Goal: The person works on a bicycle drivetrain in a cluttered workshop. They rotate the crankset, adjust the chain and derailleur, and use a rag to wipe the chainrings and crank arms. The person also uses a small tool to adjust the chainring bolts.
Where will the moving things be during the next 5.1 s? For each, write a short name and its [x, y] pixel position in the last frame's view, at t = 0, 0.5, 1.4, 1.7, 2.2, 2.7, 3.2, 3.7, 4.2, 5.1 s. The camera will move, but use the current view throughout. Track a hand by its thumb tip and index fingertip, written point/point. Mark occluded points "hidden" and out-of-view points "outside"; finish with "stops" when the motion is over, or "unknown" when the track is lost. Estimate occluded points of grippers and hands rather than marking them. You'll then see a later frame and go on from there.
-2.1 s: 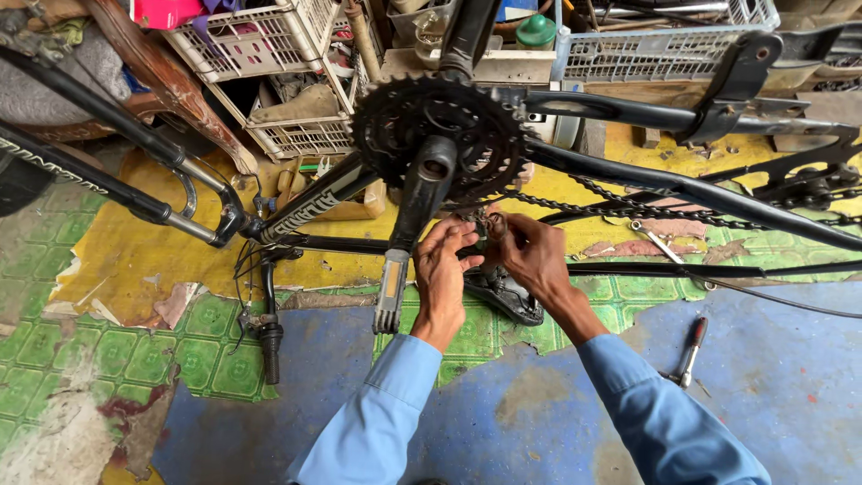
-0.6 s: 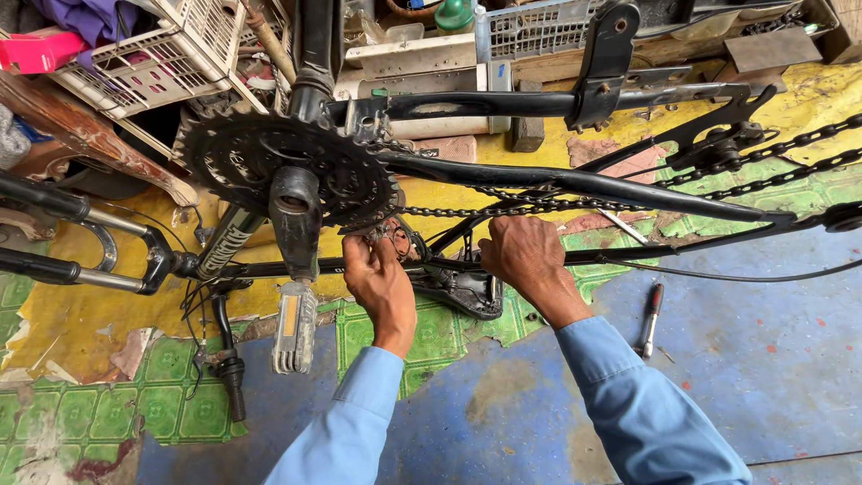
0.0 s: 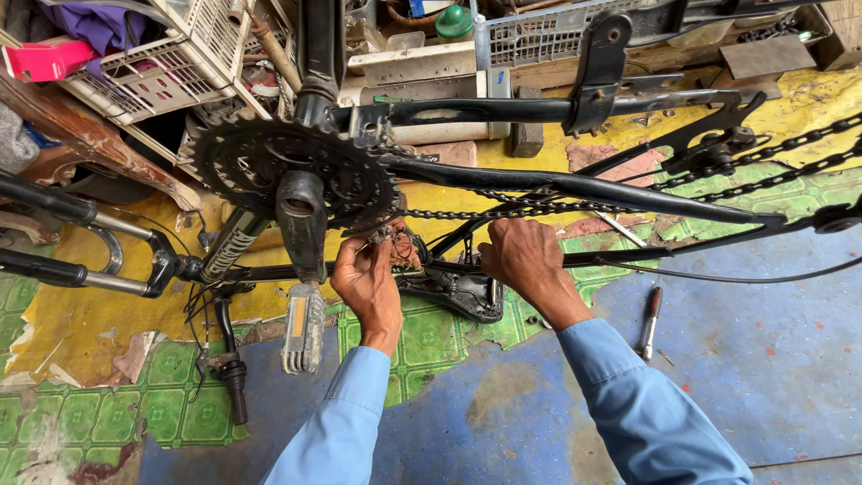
small reddish-brown rag: [401, 248] [406, 261] [435, 247] [428, 246] [428, 229] [422, 215] [428, 216] [430, 224] [448, 216] [429, 256]
left hand: [386, 240]/[379, 233] [404, 259]/[406, 261] [441, 252]/[447, 247] [406, 246]/[387, 250] [402, 238]/[396, 250] [399, 243]/[390, 235] [401, 238]/[388, 233] [416, 247]/[387, 231] [423, 254]/[382, 221] [402, 268]/[386, 228]
right hand: [484, 249]/[506, 248] [486, 252]/[508, 250] [443, 254]/[443, 247] [418, 243]/[419, 237] [428, 227]/[423, 218] [409, 223]/[406, 217] [415, 214]/[409, 214] [419, 210]/[409, 216] [445, 209]/[439, 198] [431, 271]/[420, 256]

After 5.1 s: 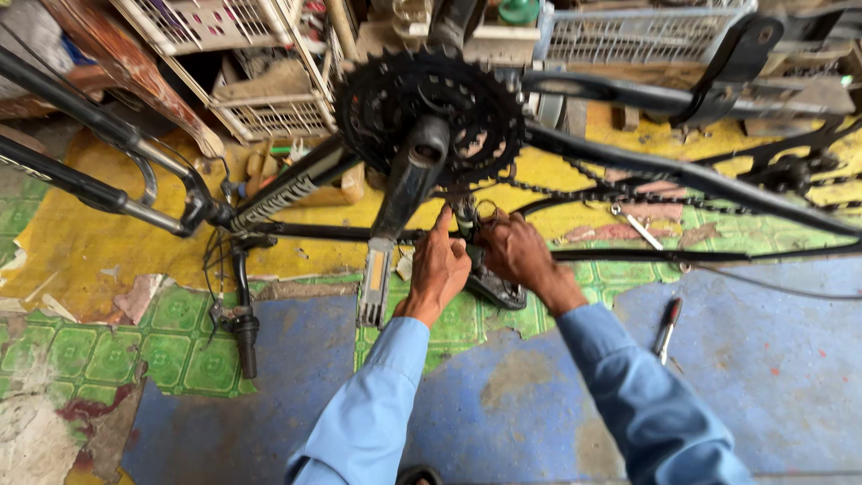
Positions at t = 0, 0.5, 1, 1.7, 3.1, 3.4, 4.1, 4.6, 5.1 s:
small reddish-brown rag: [485, 234] [489, 240] [489, 273] [486, 266] [475, 263] [490, 263] [488, 245] [492, 247] [504, 243]
left hand: [457, 242]/[444, 201] [458, 246]/[445, 204] [460, 241]/[446, 205] [468, 241]/[445, 213] [462, 247]/[443, 211] [462, 242]/[447, 206] [467, 256]/[460, 238] [485, 259]/[472, 243] [493, 265]/[493, 255]
right hand: [485, 249]/[475, 234] [497, 228]/[491, 239] [504, 252]/[502, 243] [471, 253]/[474, 246] [449, 254]/[459, 258] [497, 256]/[505, 235] [461, 255]/[471, 227] [464, 236]/[472, 210] [489, 236]/[486, 226]

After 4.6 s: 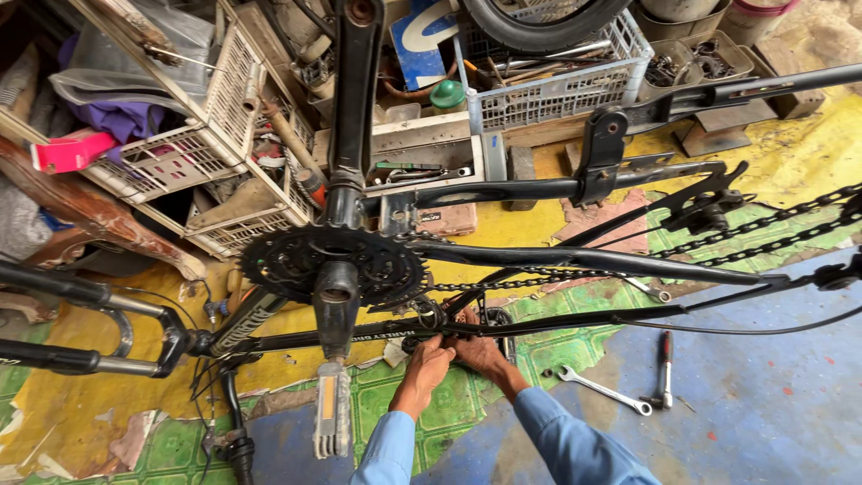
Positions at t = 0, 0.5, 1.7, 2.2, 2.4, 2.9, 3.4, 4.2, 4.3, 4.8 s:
small reddish-brown rag: [462, 327] [472, 322] [492, 358] hidden hidden hidden hidden [569, 178] [550, 161] [463, 194]
left hand: [459, 341]/[446, 324] [466, 347]/[466, 334] [484, 349]/[490, 319] [494, 357]/[489, 322] [490, 361]/[486, 322] [497, 367]/[488, 319] [499, 365]/[489, 320] [498, 373]/[489, 319] stops
right hand: [433, 322]/[434, 297] [455, 319]/[451, 308] [500, 364]/[500, 371] [569, 338]/[549, 332] [514, 339]/[504, 327] [582, 384]/[555, 363] [637, 165]/[656, 170] [589, 210]/[561, 188] [584, 180]/[545, 131] [481, 199]/[451, 195]

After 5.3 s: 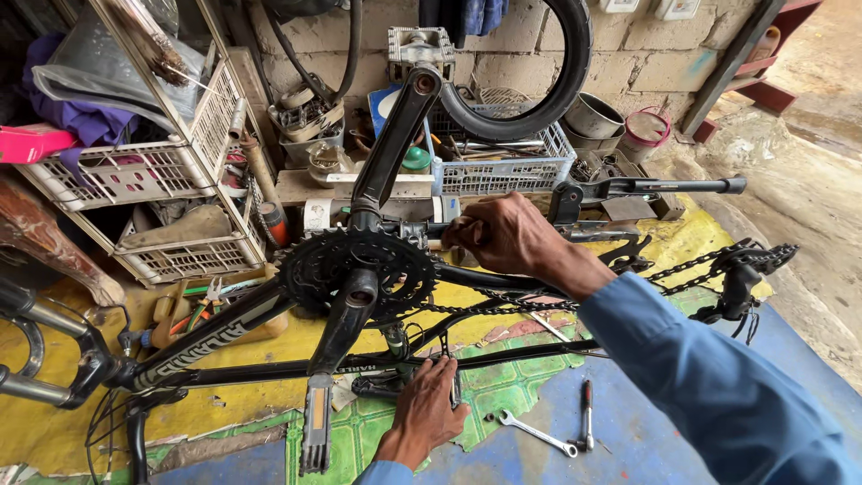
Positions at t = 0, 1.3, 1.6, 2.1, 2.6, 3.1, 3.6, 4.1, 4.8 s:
small reddish-brown rag: [461, 234] [491, 237] [534, 281] [565, 274] [579, 286] [622, 308] [631, 315] [565, 295] [548, 292]
left hand: [464, 409]/[448, 358] [454, 407]/[445, 359] [450, 409]/[442, 359] [513, 347]/[511, 342] [560, 289]/[532, 292] [569, 302]/[537, 286] [564, 305]/[537, 292] [545, 302]/[540, 285] [512, 339]/[512, 291]
right hand: [471, 234]/[472, 236] [487, 230]/[488, 225] [529, 283]/[526, 260] [562, 309]/[565, 265] [585, 317]/[588, 279] [627, 326]/[632, 289] [633, 329]/[638, 295] [579, 317]/[572, 277] [560, 313]/[551, 267]

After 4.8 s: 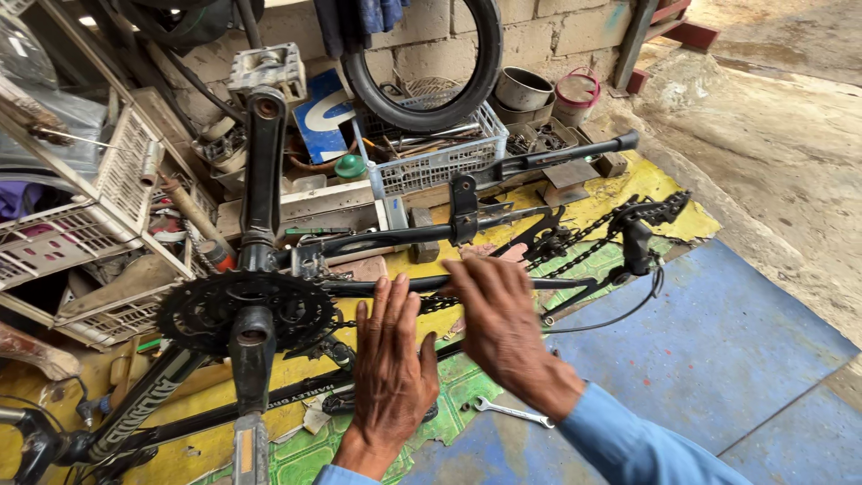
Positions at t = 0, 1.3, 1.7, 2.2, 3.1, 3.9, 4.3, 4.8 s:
left hand: [432, 336]/[413, 291] [421, 439]/[417, 391] outside/[430, 466] outside/[429, 471] outside/[416, 469] outside/[411, 470] stops
right hand: [473, 301]/[451, 258] [535, 338]/[507, 307] [456, 355]/[452, 328] [410, 375]/[408, 357] [390, 381]/[412, 366] stops

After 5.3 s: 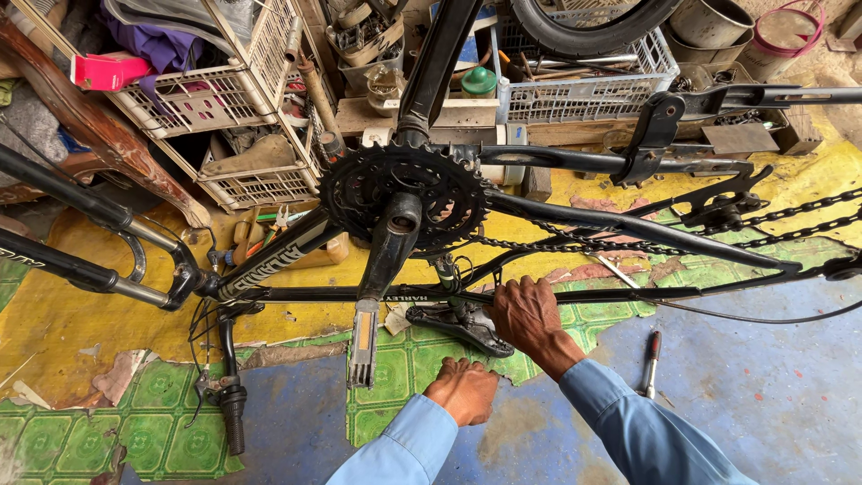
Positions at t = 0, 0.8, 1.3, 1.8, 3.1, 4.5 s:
small reddish-brown rag: hidden hidden [457, 272] [399, 308] [422, 234] [331, 240]
left hand: [481, 411]/[480, 391] [491, 398]/[491, 371] [427, 290]/[415, 287] [341, 250]/[371, 266] [373, 259]/[379, 264] [316, 254]/[294, 227]
right hand: [486, 309]/[510, 302] [503, 297]/[502, 291] [447, 246]/[439, 239] [436, 334]/[413, 310] [426, 238]/[424, 233] [354, 264]/[330, 227]

